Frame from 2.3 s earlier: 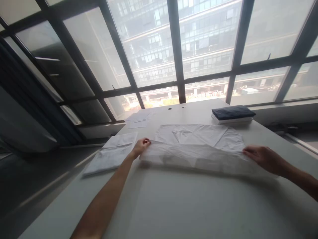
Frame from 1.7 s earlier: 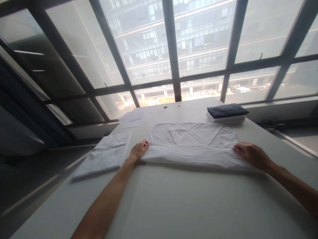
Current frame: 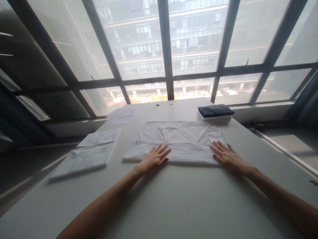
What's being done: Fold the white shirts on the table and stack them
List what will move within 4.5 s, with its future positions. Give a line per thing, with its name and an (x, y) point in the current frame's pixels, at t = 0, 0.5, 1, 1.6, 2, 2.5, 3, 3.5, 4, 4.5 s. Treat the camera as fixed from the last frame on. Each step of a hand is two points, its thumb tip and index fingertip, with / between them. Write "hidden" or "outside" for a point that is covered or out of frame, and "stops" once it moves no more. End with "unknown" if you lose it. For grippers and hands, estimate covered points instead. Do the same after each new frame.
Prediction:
left hand: (169, 158)/(171, 149) (169, 158)/(170, 148) (168, 154)/(167, 147) (157, 149)/(159, 143) (157, 148)/(158, 142) (156, 146)/(158, 140) (154, 155)/(148, 155) (162, 152)/(161, 145) (147, 145)/(143, 140) (163, 154)/(163, 145)
right hand: (212, 155)/(209, 146) (214, 153)/(211, 144) (212, 153)/(207, 145) (210, 157)/(206, 148) (210, 156)/(206, 148) (210, 157)/(205, 148) (210, 157)/(206, 148) (210, 157)/(205, 148) (210, 157)/(206, 148) (205, 166)/(197, 154)

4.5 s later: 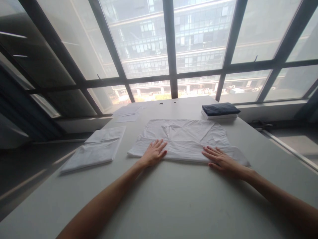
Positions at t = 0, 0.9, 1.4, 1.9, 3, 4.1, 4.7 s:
white shirt: (186, 140) (186, 141) (186, 142) (186, 148) stops
left hand: (167, 151)/(167, 143) (169, 156)/(170, 145) (172, 163)/(176, 152) (181, 169)/(186, 155) (184, 172)/(187, 157) (184, 170)/(184, 155) (184, 170)/(184, 155)
right hand: (209, 165)/(201, 153) (222, 146)/(218, 138) (214, 159)/(206, 149) (208, 169)/(199, 154) (201, 180)/(192, 161) unknown

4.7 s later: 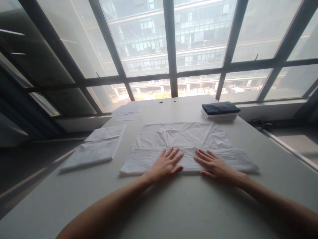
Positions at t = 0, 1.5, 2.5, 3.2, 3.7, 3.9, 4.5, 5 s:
left hand: (184, 168)/(184, 154) (183, 169)/(184, 154) (184, 166)/(187, 156) (134, 154)/(140, 152) (154, 173)/(160, 162) (150, 169)/(156, 159) (153, 129)/(152, 127) (146, 124)/(145, 124)
right hand: (201, 173)/(193, 158) (204, 172)/(194, 157) (236, 133)/(227, 135) (219, 151)/(213, 149) (210, 169)/(204, 169) (212, 165)/(206, 165) (209, 129)/(208, 126) (213, 125)/(212, 124)

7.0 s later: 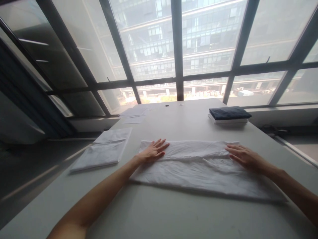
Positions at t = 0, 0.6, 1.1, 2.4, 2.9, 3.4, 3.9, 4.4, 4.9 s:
left hand: (165, 153)/(169, 144) (174, 147)/(175, 140) (175, 149)/(171, 140) (153, 129)/(154, 129) (164, 149)/(171, 140) (166, 147)/(171, 146) (169, 142)/(172, 136) (186, 152)/(188, 144) (185, 146)/(185, 140)
right hand: (231, 156)/(225, 150) (230, 154)/(225, 150) (230, 152)/(225, 150) (226, 133)/(226, 135) (217, 130)/(217, 132) stops

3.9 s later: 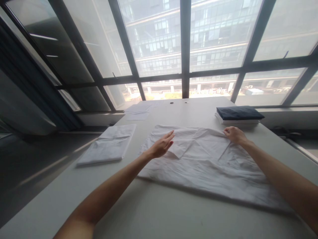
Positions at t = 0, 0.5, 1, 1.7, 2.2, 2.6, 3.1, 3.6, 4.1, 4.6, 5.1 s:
white shirt: (200, 161) (200, 160) (199, 159) (199, 160) (200, 160) (198, 160) (198, 164) (198, 165) (194, 162) (189, 160) (193, 161)
left hand: (174, 141)/(177, 135) (191, 152)/(193, 144) (189, 146)/(190, 139) (162, 128)/(165, 121) (165, 131)/(168, 127) (156, 125)/(156, 125) (148, 146)/(152, 146) (145, 143)/(154, 141) (196, 146)/(198, 140) (197, 152)/(200, 144) (188, 145)/(190, 139)
right hand: (224, 132)/(224, 133) (224, 132)/(223, 134) (224, 133)/(223, 134) (230, 129)/(227, 130) (237, 137)/(234, 138) (238, 140)/(235, 142) (240, 155)/(234, 155) unknown

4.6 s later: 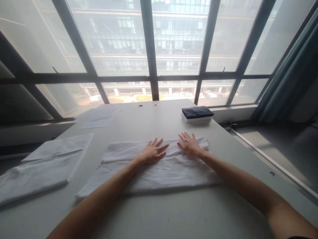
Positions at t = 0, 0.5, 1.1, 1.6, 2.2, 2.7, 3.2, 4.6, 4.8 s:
white shirt: (159, 163) (163, 163) (166, 164) stops
left hand: (166, 153)/(169, 145) (157, 149)/(159, 142) (118, 150)/(119, 144) (146, 164)/(144, 164) (143, 164)/(142, 169) (146, 163)/(150, 150) (147, 162)/(150, 153) (101, 171)/(97, 172) (102, 170)/(97, 171)
right hand: (179, 142)/(180, 135) (193, 143)/(194, 137) (194, 143)/(195, 138) (195, 143)/(195, 138) (195, 143)/(195, 138) (194, 143)/(194, 137) (173, 169)/(166, 156) (176, 163)/(169, 155) (177, 162)/(171, 153)

